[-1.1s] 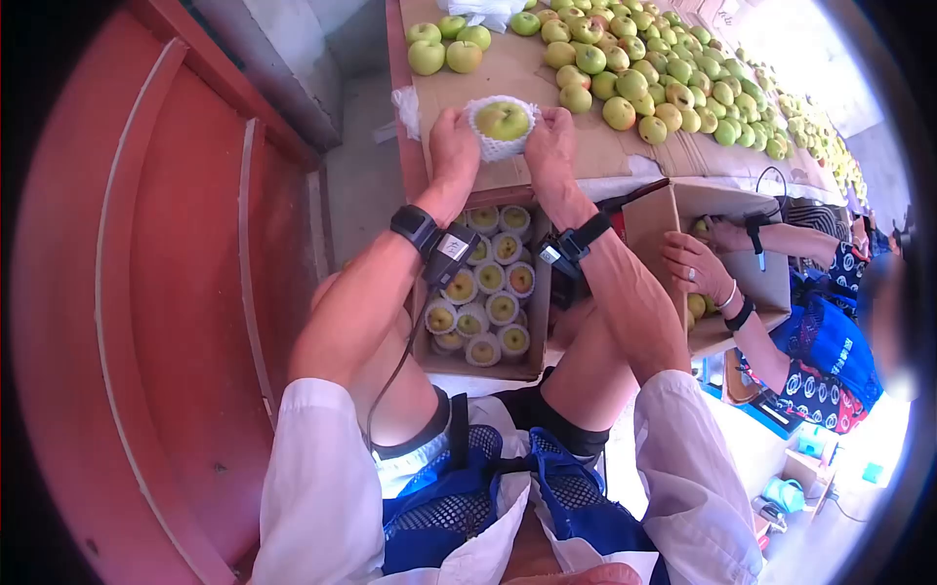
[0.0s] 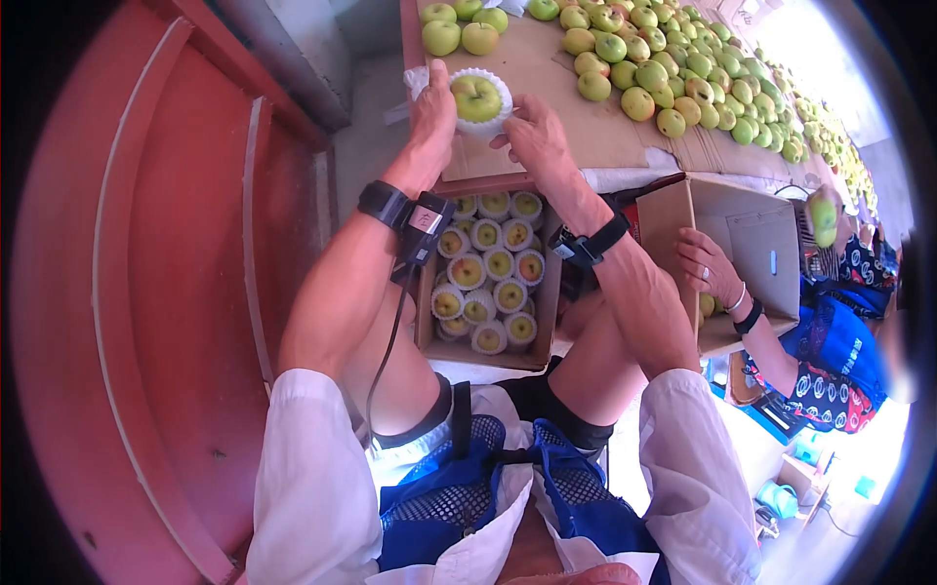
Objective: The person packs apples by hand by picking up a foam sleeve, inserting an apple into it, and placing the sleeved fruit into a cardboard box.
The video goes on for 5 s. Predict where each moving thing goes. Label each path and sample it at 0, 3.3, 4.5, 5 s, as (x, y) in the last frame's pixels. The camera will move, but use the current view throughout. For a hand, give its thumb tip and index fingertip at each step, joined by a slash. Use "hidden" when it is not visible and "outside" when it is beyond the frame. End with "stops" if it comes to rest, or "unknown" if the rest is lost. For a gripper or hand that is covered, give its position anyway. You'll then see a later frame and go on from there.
green apple in white foam sleeve: (477, 101) hidden (473, 353) (472, 352)

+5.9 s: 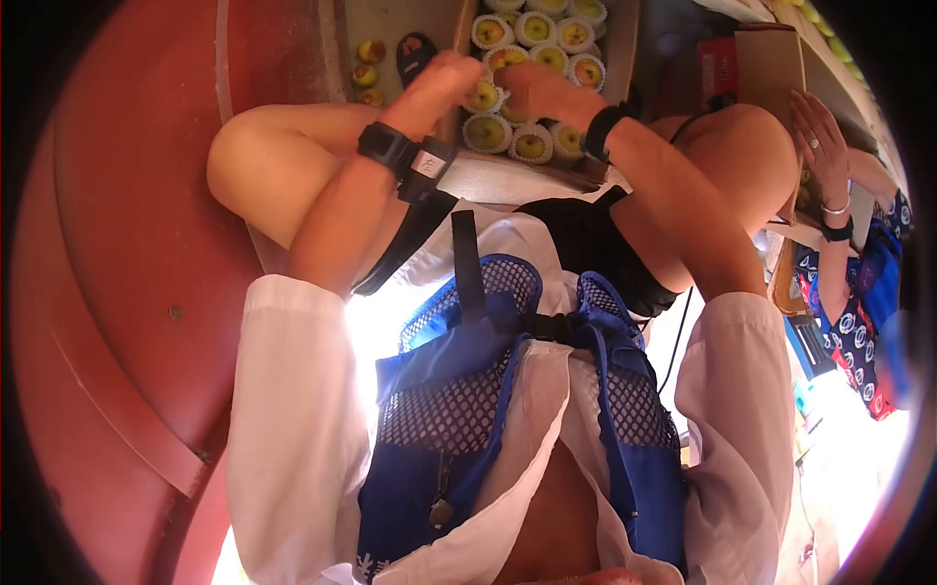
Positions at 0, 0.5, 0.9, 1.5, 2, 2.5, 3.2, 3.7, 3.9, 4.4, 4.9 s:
left hand: (481, 68)/(477, 73) outside unknown
right hand: (513, 95)/(504, 86) outside outside unknown

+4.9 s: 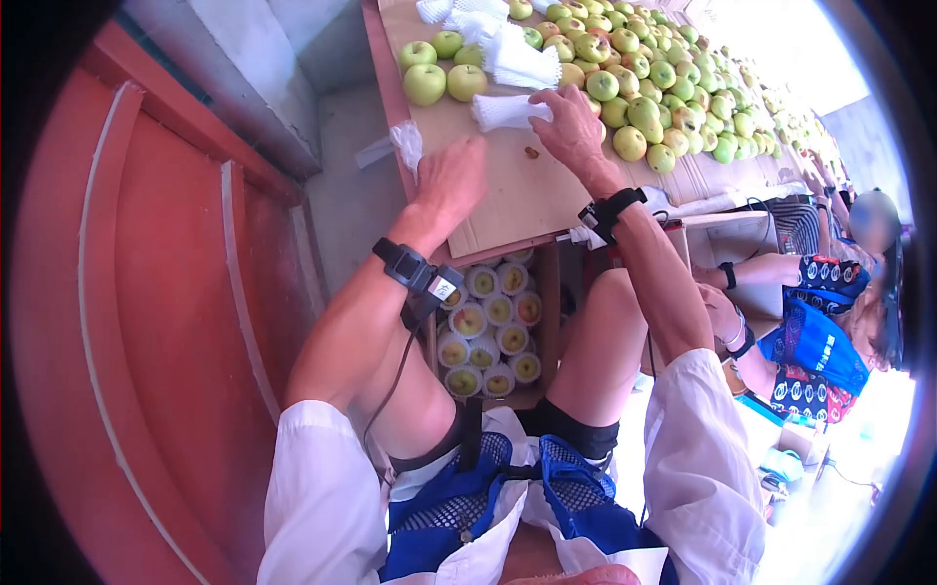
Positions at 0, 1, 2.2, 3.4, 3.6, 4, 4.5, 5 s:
white foam sleeve: (508, 110) (508, 127) (541, 124) (518, 130) (530, 128) (532, 131) (523, 137) (528, 131)
left hand: (479, 162)/(475, 153) (507, 130)/(503, 124) (541, 155)/(536, 114) (496, 113)/(513, 112) (509, 125)/(518, 119) (498, 115)/(508, 112) (511, 114)/(526, 113) (517, 130)/(506, 123)
right hand: (538, 118)/(537, 99) (540, 138)/(533, 138) (543, 139)/(545, 121) (555, 128)/(532, 127) (568, 124)/(544, 122) (567, 121)/(542, 116) (546, 133)/(535, 132) (550, 125)/(542, 127)

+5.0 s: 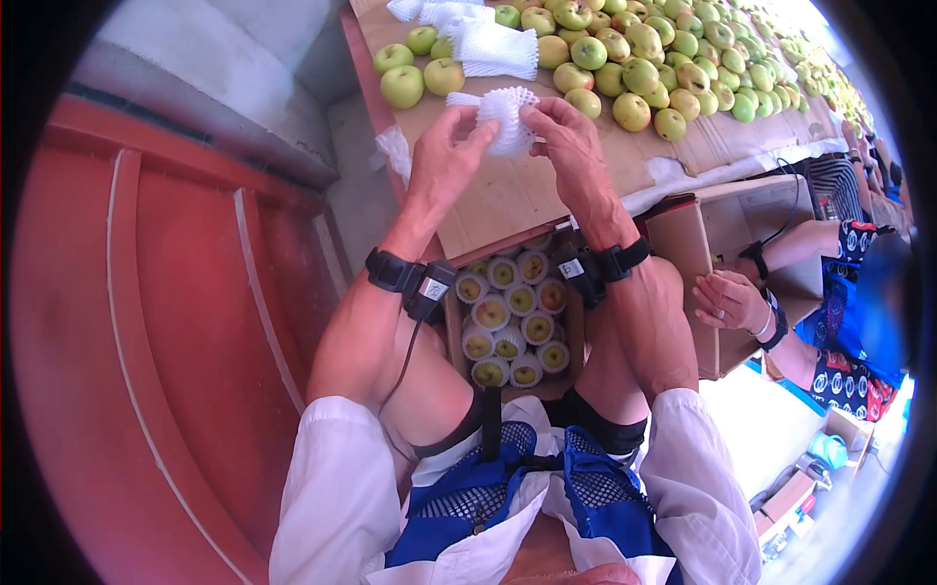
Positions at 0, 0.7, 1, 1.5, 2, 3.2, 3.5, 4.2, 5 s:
white foam sleeve: (507, 120) (486, 128) (492, 134) (508, 128) (497, 130) (420, 98) (424, 101) (449, 121) (501, 144)
green apple: (583, 104) (583, 104) (583, 104) (583, 104) hidden (516, 127) (493, 169) (494, 181) (497, 187)
left hand: (491, 122)/(485, 115) (463, 125)/(467, 106) (469, 135)/(477, 113) (474, 111)/(493, 100) (469, 116)/(484, 105) (384, 101)/(404, 78) (385, 101)/(405, 80) (414, 114)/(436, 94) (463, 130)/(491, 116)
right hand: (526, 109)/(523, 112) (507, 130)/(508, 109) (506, 134)/(498, 134) (529, 110)/(510, 108) (554, 102)/(550, 97) (546, 115)/(504, 121) (496, 177)/(496, 146) (492, 194)/(496, 157) (534, 112)/(508, 118)

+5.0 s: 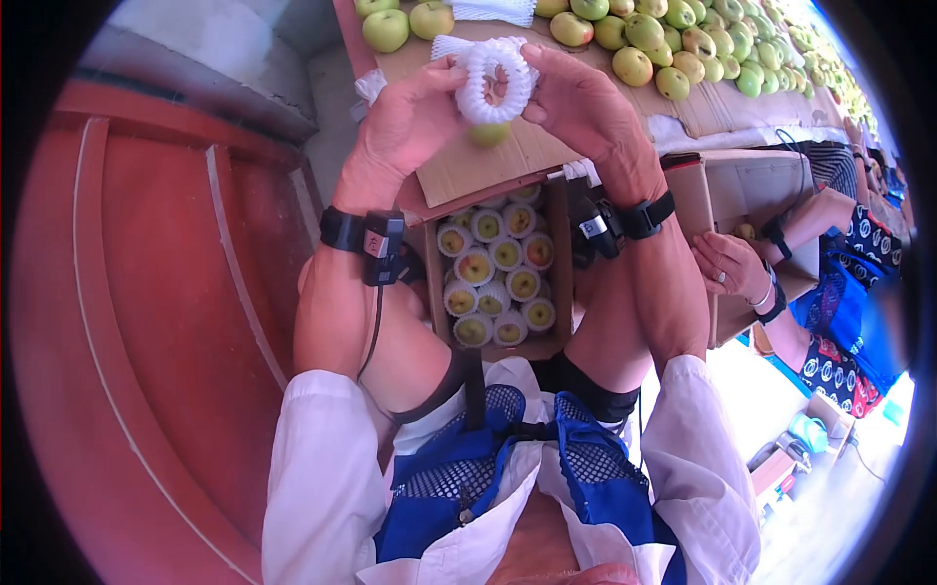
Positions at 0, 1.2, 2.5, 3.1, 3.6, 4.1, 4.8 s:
white foam sleeve: (495, 82) (485, 125) (501, 134) (539, 138) (489, 143) (427, 161) (425, 224)
green apple: (489, 129) (485, 123) (501, 131) (542, 140) (493, 148) (424, 177) (414, 259)
left hand: (453, 65)/(484, 54) (449, 101)/(445, 102) (442, 114)/(462, 107) (494, 126)/(512, 118) (456, 135)/(474, 118) (381, 142)/(406, 115) (391, 224)/(420, 189)
right hand: (535, 49)/(504, 55) (506, 90)/(509, 97) (539, 79)/(518, 86) (592, 82)/(562, 85) (565, 89)/(538, 90) (603, 64)/(586, 63) (520, 263)/(522, 210)

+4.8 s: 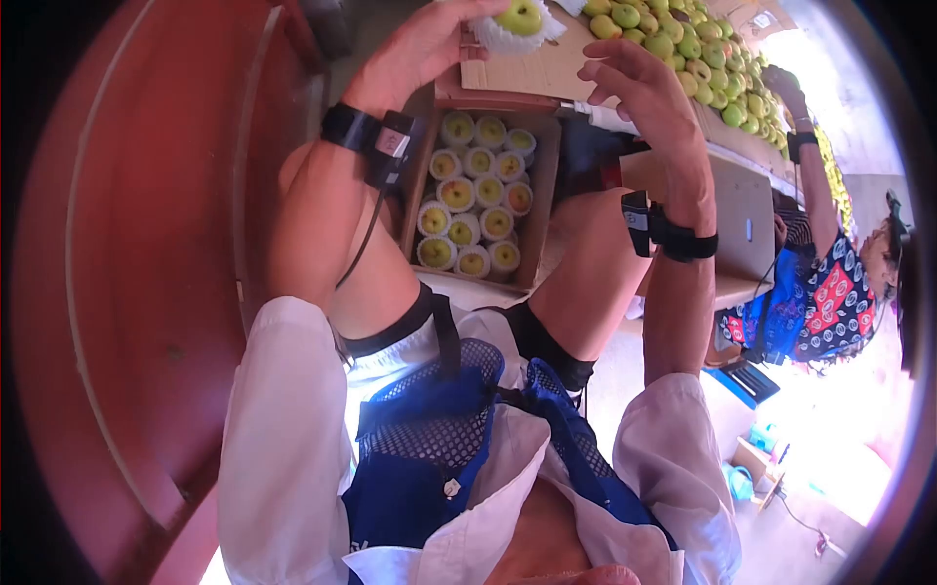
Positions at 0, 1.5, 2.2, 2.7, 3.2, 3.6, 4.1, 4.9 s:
white foam sleeve: (517, 23) (517, 123) (481, 197) (484, 179) (486, 168) (515, 137) hidden hidden
green apple: (518, 18) (523, 124) (486, 194) (488, 177) (490, 165) (516, 137) hidden hidden
left hand: outside/(522, 5) (522, 111)/(487, 95) (456, 83)/(419, 76) unknown
right hand: (589, 66)/(586, 52) (514, 156)/(517, 84) (486, 212)/(486, 173) unknown

